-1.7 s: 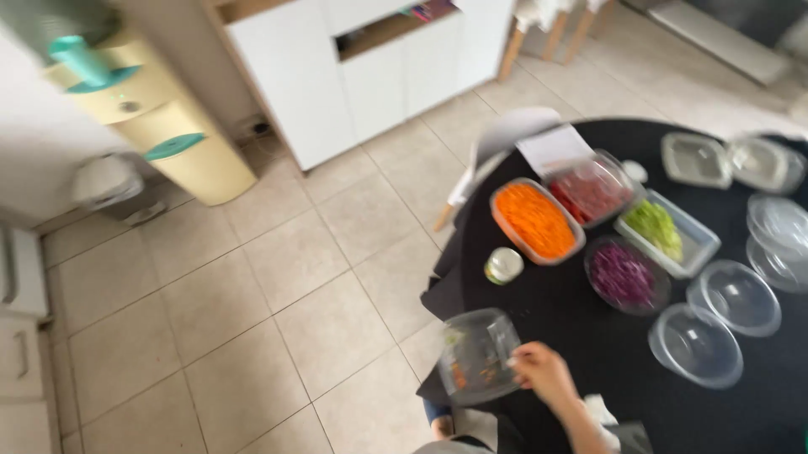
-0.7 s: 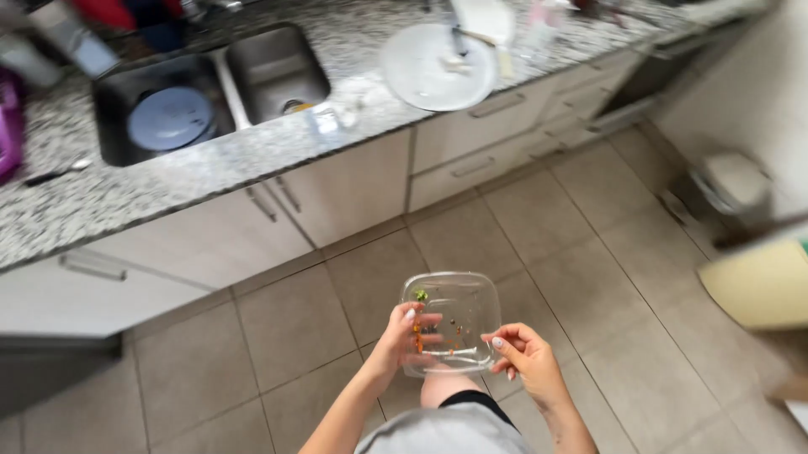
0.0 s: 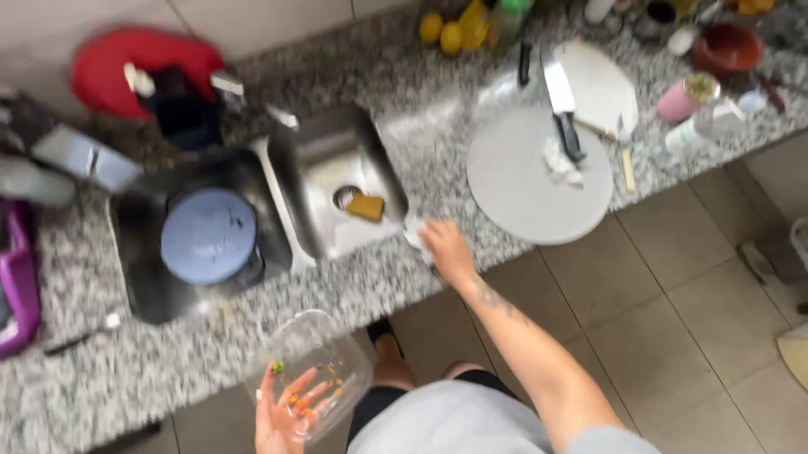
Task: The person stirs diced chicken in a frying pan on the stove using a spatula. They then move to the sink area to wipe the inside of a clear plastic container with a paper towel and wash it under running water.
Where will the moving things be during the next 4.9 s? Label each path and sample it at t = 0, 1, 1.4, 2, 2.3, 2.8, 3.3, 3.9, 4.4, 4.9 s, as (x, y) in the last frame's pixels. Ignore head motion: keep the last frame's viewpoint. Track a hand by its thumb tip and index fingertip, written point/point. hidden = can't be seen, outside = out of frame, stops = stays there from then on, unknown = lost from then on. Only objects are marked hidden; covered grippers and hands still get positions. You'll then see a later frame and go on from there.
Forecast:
clear square plastic container: (309, 376) (316, 220) (286, 202) (295, 180) (297, 176) (304, 167) (289, 149) (298, 154) (301, 164) (304, 170)
crumpled white paper towel: (418, 236) (458, 205) stops
yellow sponge: (365, 207) (365, 207) (365, 207) (357, 205) (356, 176) (324, 213) (320, 208) (314, 202) stops
chrome faucet lever: (227, 84) (227, 84) (213, 82) (210, 71) stops
left hand: (261, 394)/(274, 367) (271, 213)/(278, 214) (245, 202)/(249, 202) (263, 183)/(259, 186) (275, 179)/(261, 172) (276, 163)/(274, 162) (260, 146)/(261, 147) (270, 155)/(269, 153) (267, 165)/(266, 161) (272, 173)/(270, 173)
right hand: (431, 242)/(420, 233) (362, 135)/(361, 139) (236, 113)/(209, 68) (347, 181)/(346, 178) (349, 173)/(354, 162) (319, 204)/(315, 198) (303, 198)/(294, 192) (300, 194)/(293, 185) (305, 194)/(299, 193) (305, 198)/(301, 196)

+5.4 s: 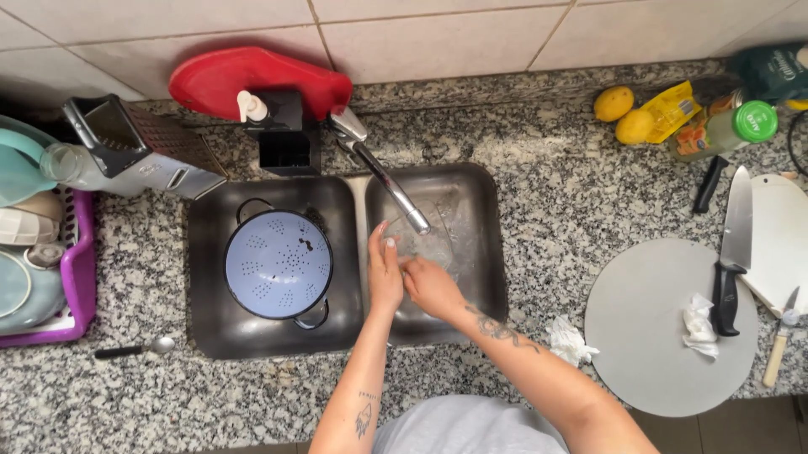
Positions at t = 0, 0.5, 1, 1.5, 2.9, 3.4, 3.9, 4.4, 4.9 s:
clear square plastic container: (417, 250) (424, 248) (412, 249) (413, 256) (415, 254) (421, 261) (424, 271) (416, 257) (414, 253)
yellow sponge: (405, 254) (411, 240) (405, 272) (401, 268) (409, 279) (406, 256) (403, 230) (406, 256) (421, 268)
left hand: (385, 242)/(381, 224) (398, 244)/(388, 226) (380, 247)/(377, 228) (389, 247)/(384, 231) (383, 254)/(379, 234) (386, 253)/(384, 240) (401, 277)/(393, 238) (392, 251)/(384, 228) (385, 249)/(383, 225)
right hand: (403, 276)/(405, 274) (416, 248)/(417, 244) (409, 279)/(404, 271) (410, 271)/(406, 274) (418, 282)/(417, 276) (393, 256)/(387, 246) (420, 240)/(411, 229) (399, 264)/(395, 244) (422, 266)/(419, 261)

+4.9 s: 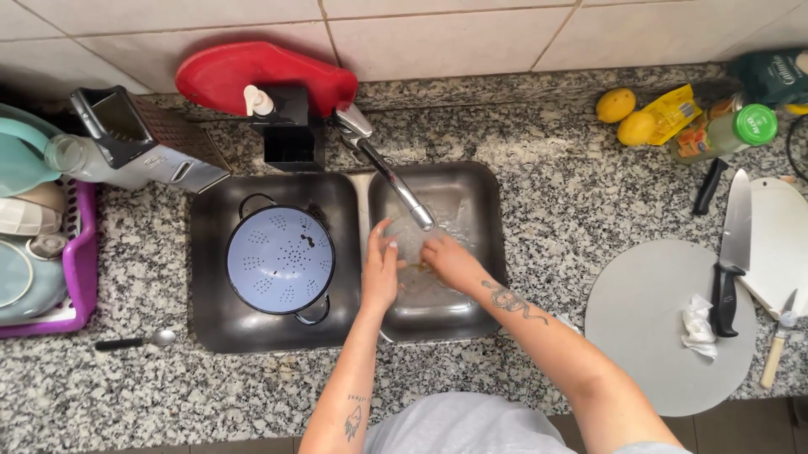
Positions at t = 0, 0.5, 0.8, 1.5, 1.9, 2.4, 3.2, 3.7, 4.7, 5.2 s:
clear square plastic container: (419, 250) (416, 248) (418, 249) (401, 260) (398, 290) (405, 299) (405, 293) (407, 290) (423, 302) (436, 268)
yellow sponge: (424, 265) (416, 257) hidden hidden hidden hidden hidden (470, 285) stops
left hand: (390, 245)/(388, 220) (394, 241)/(395, 210) (386, 247)/(376, 215) (379, 280)/(360, 247) (374, 312)/(352, 274) (377, 319)/(354, 280) (382, 313)/(360, 276) (387, 311)/(365, 273) (396, 303)/(394, 267) (392, 255)/(396, 235)
right hand: (425, 263)/(423, 258) (413, 254)/(414, 251) (442, 249)/(460, 236) (409, 289)/(434, 226) (407, 317)/(432, 252) (427, 304)/(438, 261) (404, 320)/(445, 251) (421, 322)/(447, 244) (406, 302)/(405, 249) (409, 266)/(412, 221)

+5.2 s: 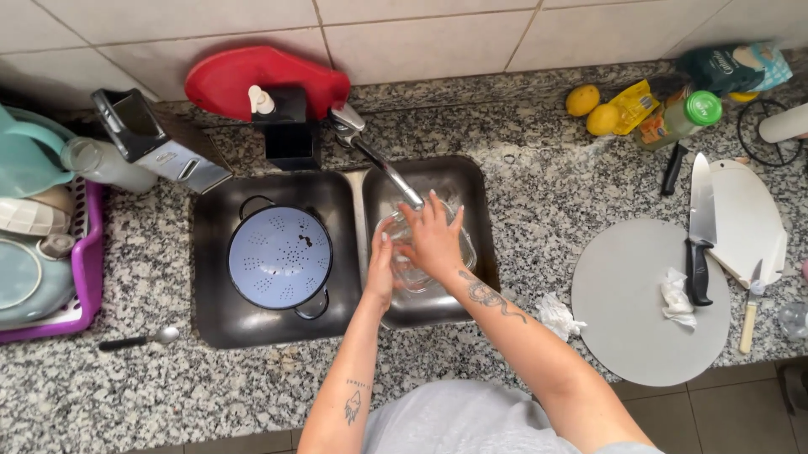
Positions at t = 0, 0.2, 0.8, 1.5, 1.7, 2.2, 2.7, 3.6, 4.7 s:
clear square plastic container: (427, 247) (420, 241) (415, 234) (406, 229) (412, 236) (441, 245) (439, 245) (425, 237) (398, 237)
left hand: (385, 230)/(388, 217) (387, 221)/(392, 211) (384, 219)/(386, 203) (376, 217)/(370, 205) (382, 232)/(374, 225) (438, 243)/(420, 239) (420, 234)/(420, 230) (400, 228)/(400, 222) (365, 242)/(365, 238)
right hand: (401, 251)/(402, 206) (397, 244)/(400, 205) (393, 240)/(390, 199) (421, 223)/(442, 188) (447, 228)/(446, 225) (473, 227)/(473, 224) (476, 224)/(474, 218) (433, 217)/(458, 206) (420, 231)/(422, 210)

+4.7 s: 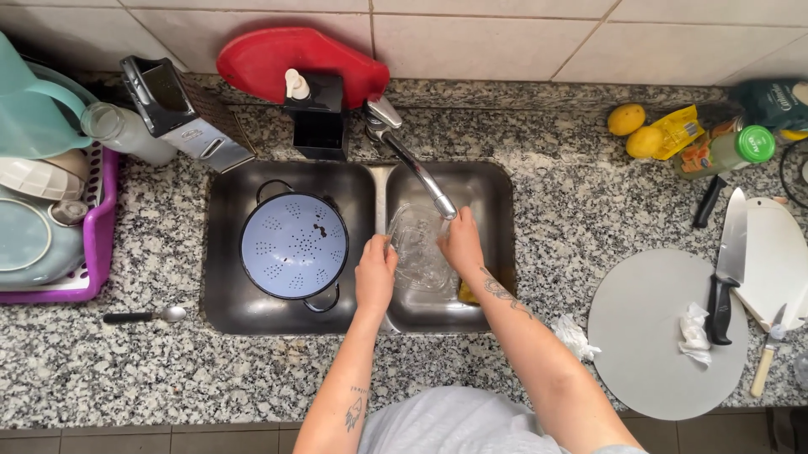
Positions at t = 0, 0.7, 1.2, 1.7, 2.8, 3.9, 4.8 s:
clear square plastic container: (420, 246) (435, 242) (492, 215) (522, 195) (527, 248) (468, 307) (637, 333)
left hand: (387, 249)/(387, 244) (396, 240)/(395, 234) (394, 170)/(394, 134) (389, 164)/(407, 119) (488, 276)/(474, 268) (375, 314)/(363, 270) (611, 420)/(610, 409)
right hand: (442, 241)/(447, 221) (470, 231)/(470, 224) (516, 237)/(526, 238) (558, 237)/(568, 242) (563, 307)/(573, 319) (514, 357)/(497, 358) outside

